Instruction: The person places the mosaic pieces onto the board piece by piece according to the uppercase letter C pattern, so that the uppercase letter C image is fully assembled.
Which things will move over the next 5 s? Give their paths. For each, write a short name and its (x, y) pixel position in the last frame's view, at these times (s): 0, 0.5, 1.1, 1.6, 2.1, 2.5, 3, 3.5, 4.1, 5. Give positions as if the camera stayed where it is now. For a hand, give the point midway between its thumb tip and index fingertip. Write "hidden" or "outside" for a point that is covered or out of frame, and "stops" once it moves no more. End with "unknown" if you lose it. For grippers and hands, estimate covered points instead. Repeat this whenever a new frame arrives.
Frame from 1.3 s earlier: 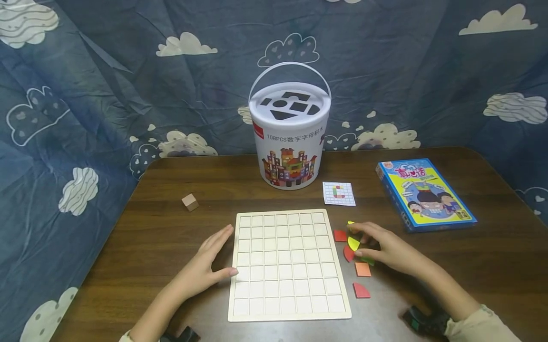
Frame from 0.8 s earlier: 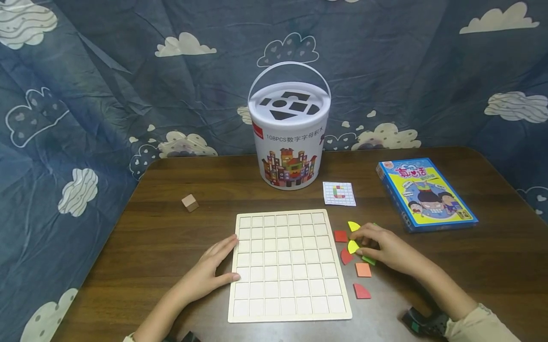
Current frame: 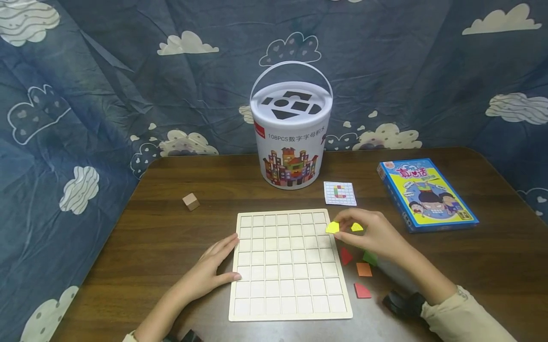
yellow quarter-circle tile: (333, 228) (277, 220) (272, 231) stops
red square tile: (342, 235) (342, 235) (342, 235) (342, 235) (342, 235) (342, 235) (342, 235) (341, 232) (314, 212) (284, 229)
right hand: (341, 229) (286, 221) (281, 231) (280, 231) (289, 223) (324, 221) (343, 234) (345, 232) (321, 213) (290, 229)

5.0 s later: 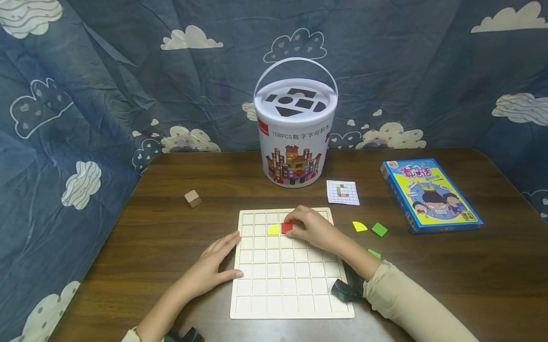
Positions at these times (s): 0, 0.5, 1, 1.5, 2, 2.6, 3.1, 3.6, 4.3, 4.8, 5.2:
yellow quarter-circle tile: (360, 226) (360, 226) (360, 226) (360, 226) (359, 226) (352, 222) (313, 209) (297, 220) (297, 227) stops
right hand: (292, 227) (292, 230) (307, 216) (350, 220) (361, 225) (353, 223) (316, 209) (301, 220) (302, 228) (319, 215) (363, 221)

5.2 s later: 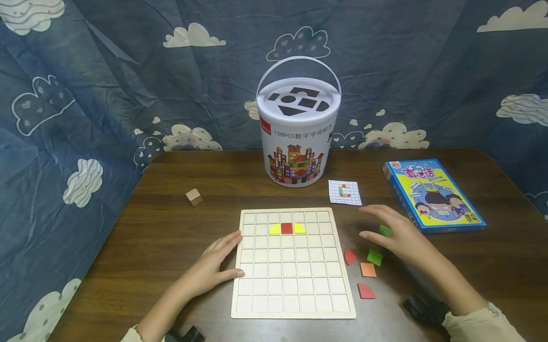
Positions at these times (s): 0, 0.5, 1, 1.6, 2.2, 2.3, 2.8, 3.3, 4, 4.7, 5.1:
green square tile: (385, 230) (384, 231) (382, 234) (348, 229) (285, 240) (281, 240) (279, 241) (275, 242) stops
right hand: (366, 221) (384, 229) (383, 232) (350, 230) (289, 241) (285, 240) (284, 241) (283, 241) (287, 238) (352, 237) (375, 250)

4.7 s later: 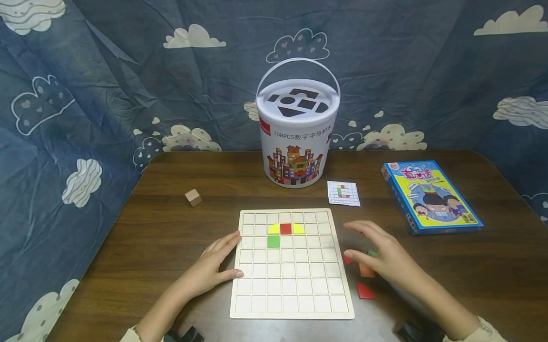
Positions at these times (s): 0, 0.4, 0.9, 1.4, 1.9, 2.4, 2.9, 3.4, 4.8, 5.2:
green square tile: (372, 254) (372, 254) (374, 253) (334, 252) (288, 256) (274, 255) stops
red quarter-circle tile: (348, 259) (348, 259) (348, 259) (348, 259) (348, 259) (348, 259) (348, 259) (348, 259) (344, 252) (309, 258)
right hand: (351, 238) (373, 251) (379, 253) (341, 253) (296, 256) (282, 255) (280, 255) (300, 252) (351, 253) (317, 260)

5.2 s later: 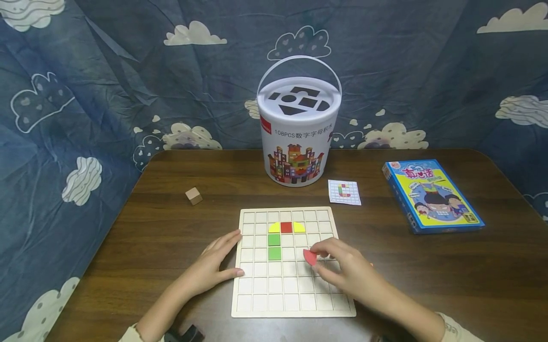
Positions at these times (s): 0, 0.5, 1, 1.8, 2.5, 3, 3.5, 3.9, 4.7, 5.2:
red quarter-circle tile: (310, 257) (279, 269) stops
orange square tile: (368, 268) (368, 268) (368, 268) (368, 268) (368, 268) (362, 262) (320, 261) (298, 267) (289, 268) (289, 267)
right hand: (318, 259) (288, 268) (282, 266) (317, 263) (365, 262) (365, 262) (323, 263) (302, 267) (296, 267) (325, 260)

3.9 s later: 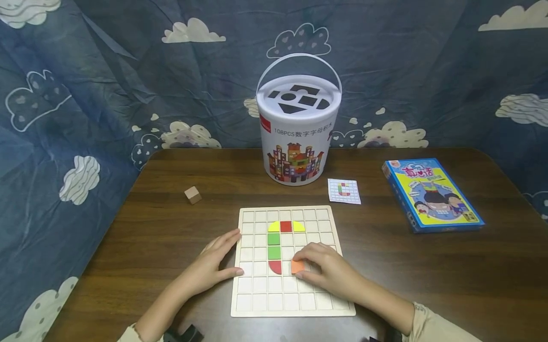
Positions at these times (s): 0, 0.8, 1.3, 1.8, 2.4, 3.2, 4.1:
right hand: (301, 266) (296, 266) (325, 259) (361, 280) (361, 286) (367, 285) unknown

